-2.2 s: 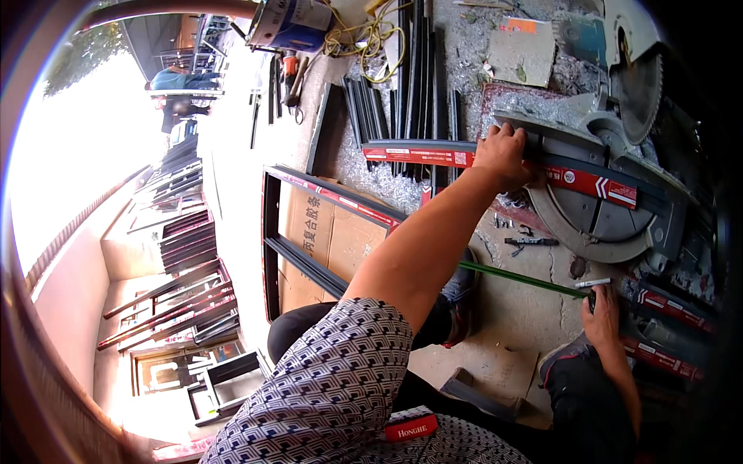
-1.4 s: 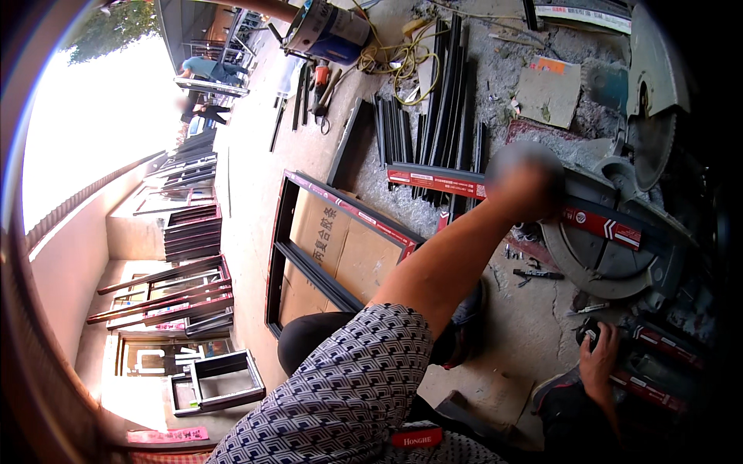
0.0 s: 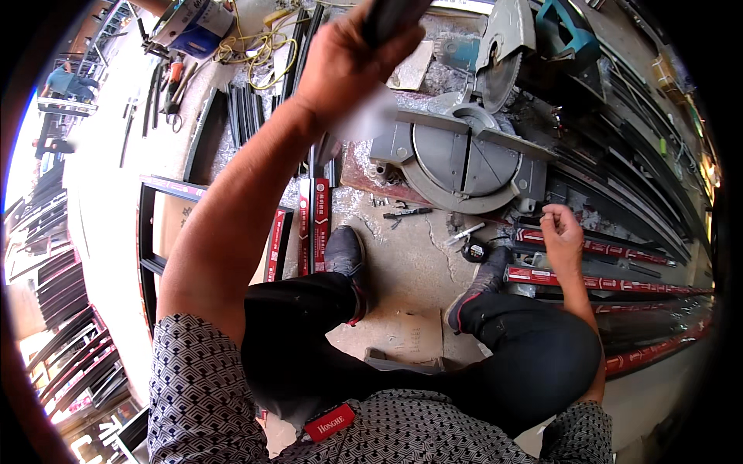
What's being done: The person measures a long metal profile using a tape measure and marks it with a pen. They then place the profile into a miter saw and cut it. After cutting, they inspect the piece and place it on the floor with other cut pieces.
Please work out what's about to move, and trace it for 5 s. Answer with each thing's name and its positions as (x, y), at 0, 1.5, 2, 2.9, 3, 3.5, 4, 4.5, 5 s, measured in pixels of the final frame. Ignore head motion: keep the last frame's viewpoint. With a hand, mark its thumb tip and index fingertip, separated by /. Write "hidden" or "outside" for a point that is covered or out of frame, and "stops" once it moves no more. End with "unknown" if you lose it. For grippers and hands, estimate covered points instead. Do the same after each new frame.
long dark metal profile with red label film: (369, 46) (371, 56) outside (478, 118) (483, 123) (481, 150) (462, 148) (425, 148) (384, 154)
left hand: (419, 45)/(416, 40) outside/(405, 3) (413, 9)/(403, 14) (444, 160)/(431, 164) (443, 163)/(431, 167) (419, 183)/(413, 192) (414, 175)/(412, 181) (404, 162)/(382, 158) (377, 160)/(355, 153)
right hand: (547, 215)/(545, 210) (502, 208)/(501, 198) (510, 205)/(506, 196) (605, 142)/(592, 113) (608, 144)/(594, 116) (625, 145)/(609, 127) (594, 139)/(579, 129) (543, 154)/(532, 158) (479, 164)/(475, 168)

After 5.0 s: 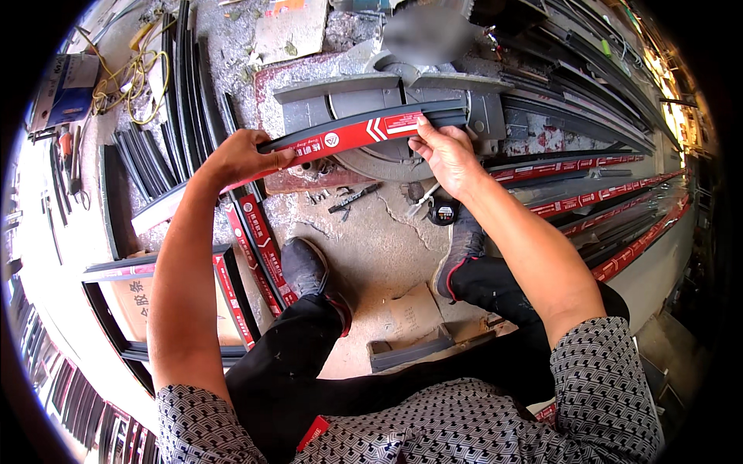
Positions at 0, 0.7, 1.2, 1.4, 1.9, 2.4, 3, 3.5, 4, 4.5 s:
long dark metal profile with red label film: (300, 147) (308, 124) (313, 111) (315, 113) (315, 111) (313, 112) (310, 115) (301, 119) (316, 111) (308, 114)
miter saw with teal handle: (430, 23) (430, 23) (430, 23) (430, 23) (430, 23) (430, 23) (430, 23) (447, 27) (472, 33) (436, 65)
left hand: (295, 158)/(267, 157) (290, 141)/(254, 131) (286, 120)/(263, 124) (286, 120)/(263, 123) (289, 121)/(261, 124) (286, 120)/(273, 120) stops
right hand: (421, 120)/(416, 125) (421, 104)/(417, 111) (415, 99)/(409, 108) (413, 98)/(409, 113) (407, 108)/(406, 125) (406, 108)/(403, 122) (473, 80)/(468, 91) unknown

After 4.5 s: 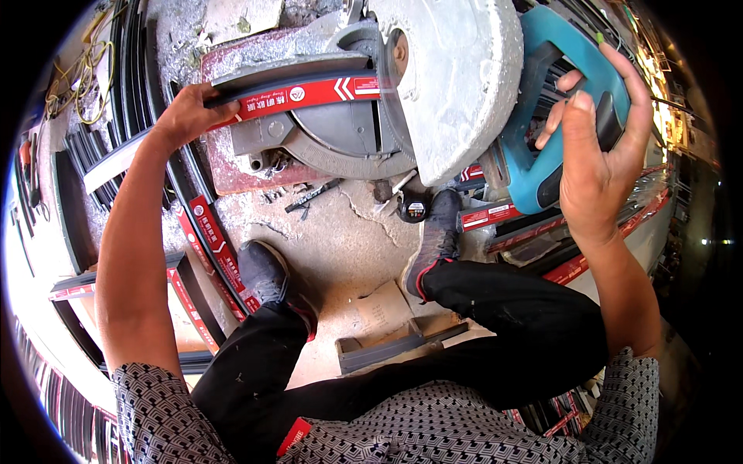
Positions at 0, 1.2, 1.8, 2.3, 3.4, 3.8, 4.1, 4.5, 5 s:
miter saw with teal handle: (453, 75) (442, 84) (440, 87) (440, 87) (445, 83) (446, 85) (446, 84) (452, 83) (468, 80)
right hand: (582, 96)/(594, 46) (568, 121)/(595, 73) (568, 124)/(594, 72) (563, 122)/(598, 76) (559, 121)/(591, 75) (556, 123)/(589, 78) (555, 123)/(588, 78) (553, 123)/(586, 79) (546, 125)/(578, 83)

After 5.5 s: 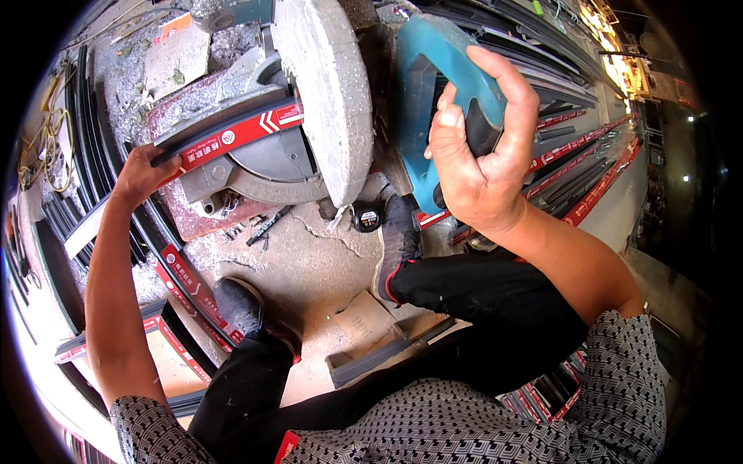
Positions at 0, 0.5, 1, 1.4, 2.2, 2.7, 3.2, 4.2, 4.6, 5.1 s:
long dark metal profile with red label film: (200, 147) (199, 148) (198, 148) (198, 148) (198, 147) (199, 146) (198, 147) (198, 180) (222, 206) (194, 261)
miter saw with teal handle: (337, 95) (331, 106) (327, 115) (328, 121) (326, 123) (328, 123) (328, 125) (307, 34) (301, 8) outside
left hand: (182, 162)/(162, 160) (179, 160)/(164, 161) (181, 161)/(163, 158) (178, 159)/(163, 160) (180, 159)/(165, 157) (182, 161)/(162, 157) (179, 159)/(164, 158) (193, 188)/(177, 196) (225, 217)/(212, 212) (205, 273)/(187, 251)
right hand: (442, 114)/(468, 58) (440, 121)/(466, 68) (442, 127)/(469, 78) (435, 136)/(466, 87) (431, 148)/(463, 100) (421, 166)/(452, 114) (416, 174)/(448, 128) unknown

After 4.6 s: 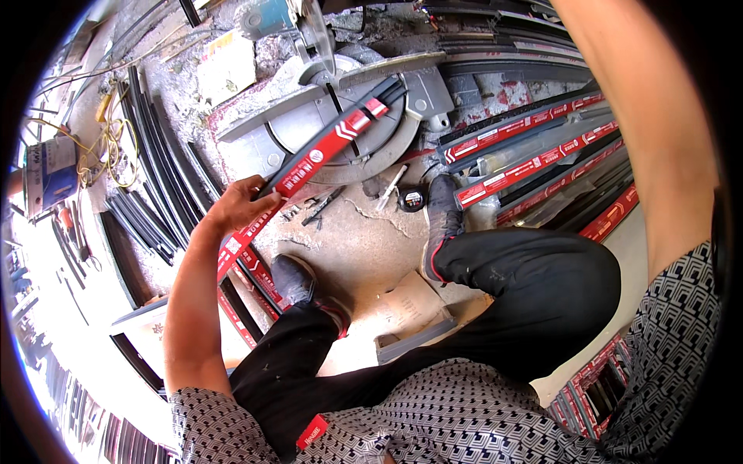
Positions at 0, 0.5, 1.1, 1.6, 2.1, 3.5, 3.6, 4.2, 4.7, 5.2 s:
long dark metal profile with red label film: (279, 189) (251, 232) (249, 345) (245, 325) (240, 318) (201, 333) (208, 335) (195, 364) (223, 317) (220, 304)
miter saw with teal handle: (313, 23) (310, 5) outside stops
short dark metal offcut with red label: (387, 96) (387, 96) (387, 96) (387, 104) (408, 94) hidden hidden hidden hidden hidden
left hand: (280, 198)/(270, 195) (260, 241)/(246, 225) (258, 358)/(231, 343) (258, 342)/(229, 327) (255, 338)/(227, 311) (258, 324)/(234, 288) (255, 324)/(236, 294) (262, 317)/(241, 295) (269, 313)/(247, 276) (270, 308)/(249, 274)

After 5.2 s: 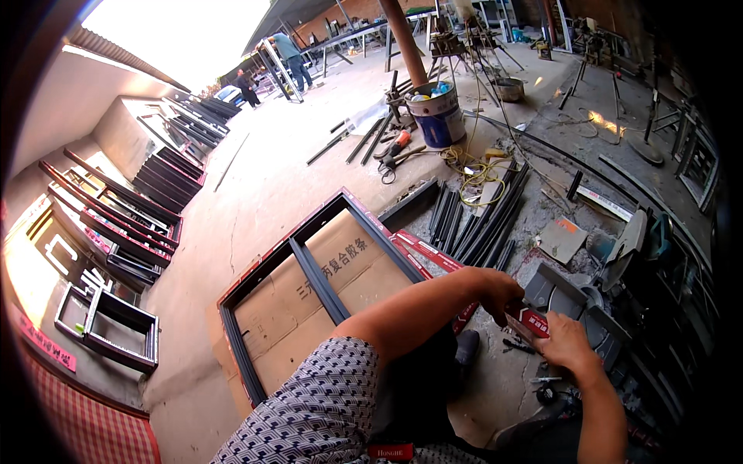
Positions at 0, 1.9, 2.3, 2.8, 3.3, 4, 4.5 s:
long dark metal profile with red label film: (488, 296) (513, 291) (548, 269) (581, 273) (606, 285) (606, 280) (629, 243)
left hand: (501, 326)/(509, 308) (501, 303)/(498, 289) (526, 287)/(518, 267) (555, 298)/(558, 248) (543, 297)/(546, 263) (534, 299)/(536, 271) (525, 299)/(529, 277)
right hand: (537, 342)/(550, 324) (551, 316)/(559, 302) (565, 289)/(571, 294) (603, 257)/(604, 259) (635, 235)/(637, 239) (635, 226)/(639, 237) (630, 234)/(639, 240)

